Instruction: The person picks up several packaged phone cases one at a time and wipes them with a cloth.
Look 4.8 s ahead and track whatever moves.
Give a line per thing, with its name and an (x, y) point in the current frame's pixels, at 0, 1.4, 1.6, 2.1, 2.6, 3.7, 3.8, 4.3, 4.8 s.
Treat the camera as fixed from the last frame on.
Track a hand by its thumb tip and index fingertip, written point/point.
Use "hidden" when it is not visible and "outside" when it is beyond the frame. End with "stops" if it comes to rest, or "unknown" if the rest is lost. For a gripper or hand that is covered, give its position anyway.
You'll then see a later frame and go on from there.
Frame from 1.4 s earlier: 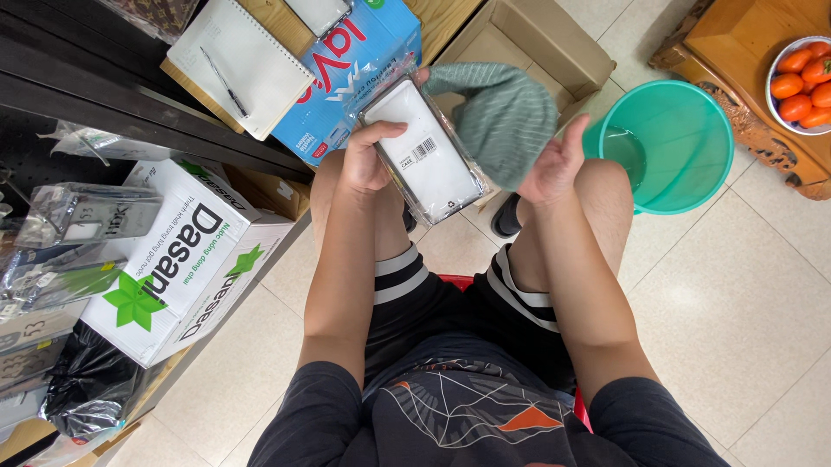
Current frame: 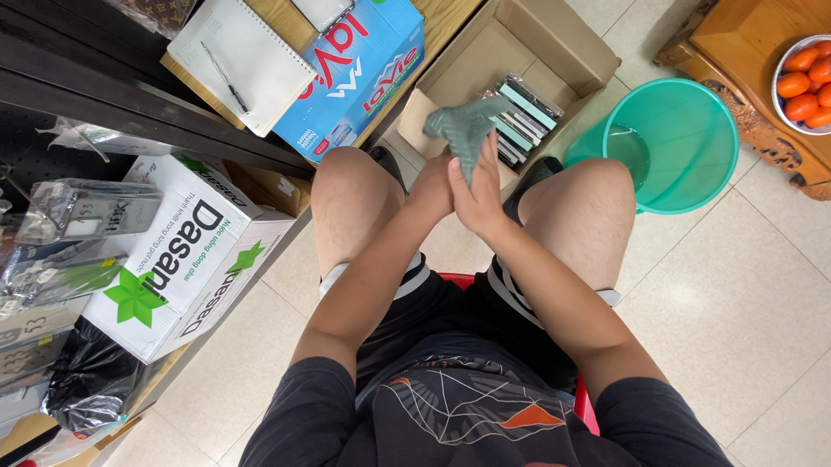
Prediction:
phone case in clear plastic wrapper: hidden hidden (479, 180) (459, 128) (448, 133) (429, 164) (427, 163) (467, 156) (410, 129)
green striped cloth: (467, 130) (475, 94) (524, 93) (493, 109) (482, 118) (471, 120) (472, 120) (527, 98) (469, 139)
left hand: (476, 177)/(477, 155) (474, 182)/(489, 157) (480, 181)/(499, 138) (469, 126)/(429, 77) (458, 143)/(448, 93) (476, 177)/(487, 136) (477, 181)/(489, 142) (474, 144)/(479, 101) (358, 94)/(402, 65)
right hand: (456, 157)/(453, 121) (505, 104)/(495, 98) (562, 83)/(515, 84) (511, 115)/(476, 103) (515, 119)/(479, 110) (460, 149)/(449, 130) (465, 145)/(451, 131) (550, 99)/(537, 86) (462, 149)/(452, 138)

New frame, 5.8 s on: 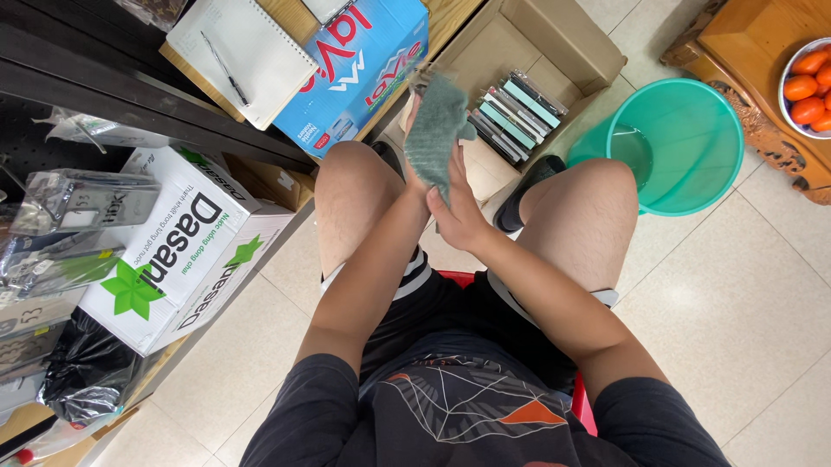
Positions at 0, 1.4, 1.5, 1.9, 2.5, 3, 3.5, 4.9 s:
phone case in clear plastic wrapper: (415, 110) (481, 189) (466, 194) (417, 120) (426, 105) (445, 101) (474, 172) (411, 114)
green striped cloth: (436, 132) (528, 96) (531, 103) (465, 129) (443, 147) (456, 138) (502, 108) (438, 156)
left hand: (413, 108)/(426, 89) (526, 172)/(532, 119) (520, 156)/(522, 102) (396, 81)/(404, 83) (415, 101)/(420, 74) (412, 100)/(435, 60) (474, 126)/(490, 99) (412, 100)/(389, 57)
right hand: (429, 185)/(432, 135) (565, 92)/(527, 81) (577, 91)/(530, 79) (465, 178)/(456, 142) (433, 198)/(433, 158) (450, 188)/(441, 154) (487, 146)/(477, 119) (447, 193)/(423, 170)

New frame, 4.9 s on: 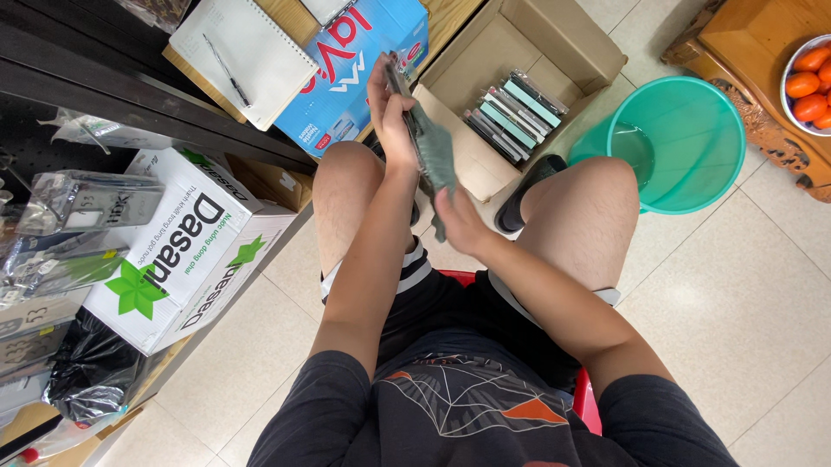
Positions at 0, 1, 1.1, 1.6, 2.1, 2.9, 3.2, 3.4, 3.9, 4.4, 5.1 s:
phone case in clear plastic wrapper: (408, 114) (457, 163) (461, 166) (480, 167) (483, 179) (428, 92) (454, 80) (430, 88) (415, 102) (428, 100) (464, 156)
green striped cloth: (435, 156) (474, 115) (482, 109) (516, 83) (512, 86) (467, 157) (497, 127) (472, 124) (437, 139) (447, 137) (487, 108)
left hand: (409, 100)/(386, 58) (434, 118)/(463, 79) (443, 123)/(468, 82) (507, 163)/(502, 101) (482, 203)/(522, 117) (410, 88)/(375, 52) (431, 85)/(386, 47) (448, 92)/(402, 40) (384, 81)/(387, 42) (398, 98)/(412, 50) (447, 122)/(473, 77)
right hand: (443, 192)/(421, 169) (469, 149)/(452, 123) (469, 142)/(458, 118) (510, 110)/(509, 84) (529, 91)/(516, 81) (459, 142)/(460, 119) (468, 135)/(476, 114) (445, 153)/(443, 139) (427, 197)/(414, 157) (433, 191)/(428, 145) (467, 125)/(479, 81)

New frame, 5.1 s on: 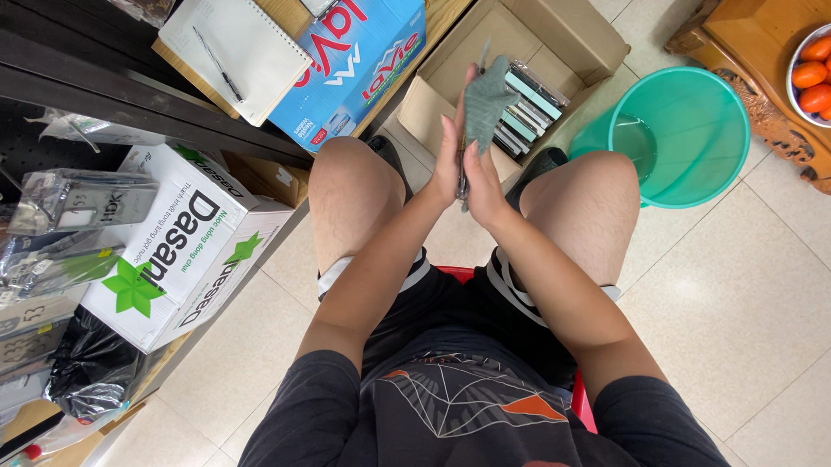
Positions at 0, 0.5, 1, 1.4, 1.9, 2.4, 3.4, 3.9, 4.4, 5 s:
phone case in clear plastic wrapper: (464, 153) (488, 165) (501, 165) (504, 160) (467, 139) (424, 112) (480, 155) (503, 160) (429, 111) (438, 110)
green striped cloth: (487, 104) (525, 80) (539, 85) (545, 85) (575, 91) (449, 147) (508, 94) (542, 87) (501, 121) (454, 142)
left hand: (446, 118)/(472, 72) (506, 141)/(511, 93) (494, 188)/(535, 119) (498, 180)/(538, 121) (455, 136)/(487, 72) (427, 108)/(413, 44) (487, 131)/(487, 92) (496, 193)/(535, 125) (421, 106)/(410, 46) (425, 95)/(426, 57)
right hand: (466, 122)/(478, 76) (517, 114)/(527, 84) (578, 82)/(546, 65) (587, 88)/(569, 72) (617, 95)/(583, 68) (454, 192)/(430, 166) (501, 123)/(490, 94) (585, 85)/(535, 64) (525, 136)/(493, 109) (452, 181)/(442, 147)

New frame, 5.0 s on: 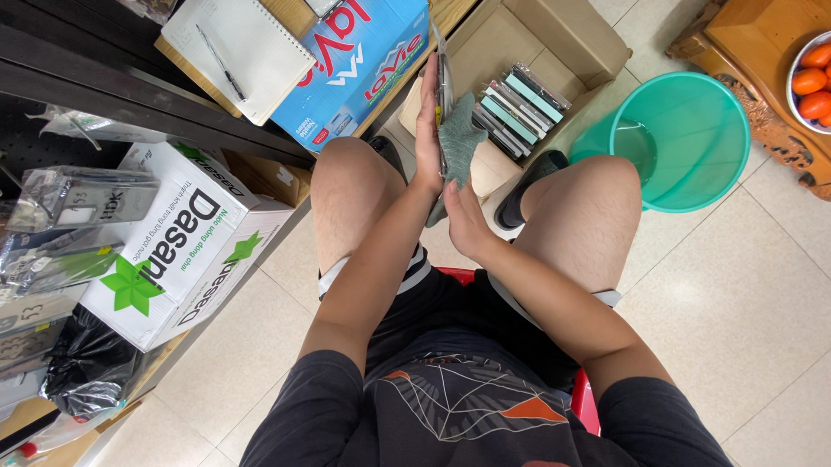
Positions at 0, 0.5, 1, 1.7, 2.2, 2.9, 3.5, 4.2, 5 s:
phone case in clear plastic wrapper: (441, 110) (453, 103) (467, 130) (478, 101) (512, 181) (430, 109) (490, 156) (455, 80) (505, 120)
green striped cloth: (457, 143) (465, 136) (484, 124) (492, 118) (548, 82) (486, 126) (542, 78) (512, 109) (553, 90)
left hand: (429, 95)/(430, 56) (431, 105)/(445, 58) (453, 128)/(459, 73) (452, 133)/(474, 78) (530, 179)/(545, 114) (423, 113)/(396, 39) (487, 170)/(512, 87) (469, 100)/(443, 77) (513, 146)/(493, 115)
right hand: (455, 182)/(445, 147) (458, 174)/(446, 144) (477, 152)/(462, 124) (490, 132)/(487, 107) (563, 89)/(529, 92) (508, 133)/(484, 110) (541, 99)/(502, 88) (489, 126)/(491, 103) (517, 97)/(527, 86)

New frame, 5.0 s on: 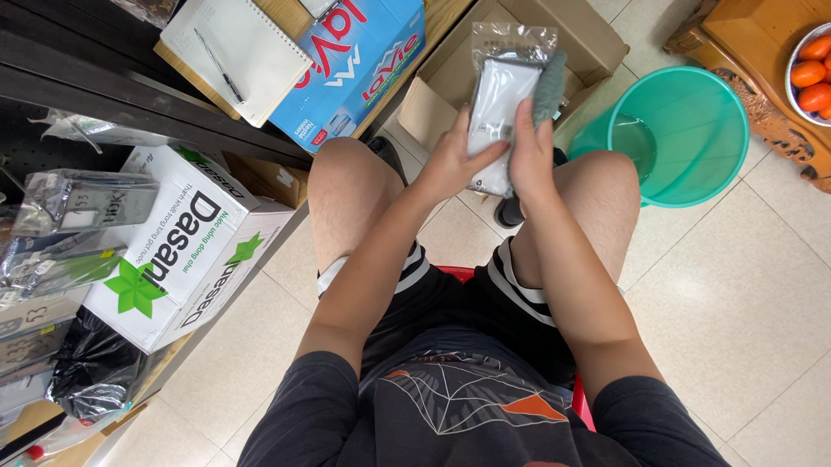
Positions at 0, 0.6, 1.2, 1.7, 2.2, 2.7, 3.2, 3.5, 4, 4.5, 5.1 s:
phone case in clear plastic wrapper: (501, 119) (468, 91) (450, 90) (471, 100) (512, 148) (496, 168) (480, 153) (457, 114) (437, 141) (438, 149) (438, 159)
green striped cloth: (548, 88) (528, 93) (511, 105) (506, 120) (572, 73) (542, 78) (548, 94) (493, 109) (490, 107) (523, 95) (504, 82)
left hand: (510, 145)/(489, 114) (459, 98)/(467, 80) (458, 95)/(427, 91) (483, 112)/(461, 82) (527, 163)/(511, 125) (501, 144)/(504, 119) (488, 124)/(493, 93) (470, 134)/(459, 70) (487, 144)/(487, 106) (484, 161)/(516, 100) (483, 170)/(506, 136)
right hand: (511, 96)/(523, 85) (522, 114)/(502, 102) (513, 126)/(489, 113) (490, 140)/(491, 109) (567, 92)/(574, 77) (545, 88)/(552, 69) (567, 110)/(562, 85) (493, 141)/(487, 117) (463, 141)/(493, 108) (551, 86)/(542, 77) (518, 97)/(496, 89)

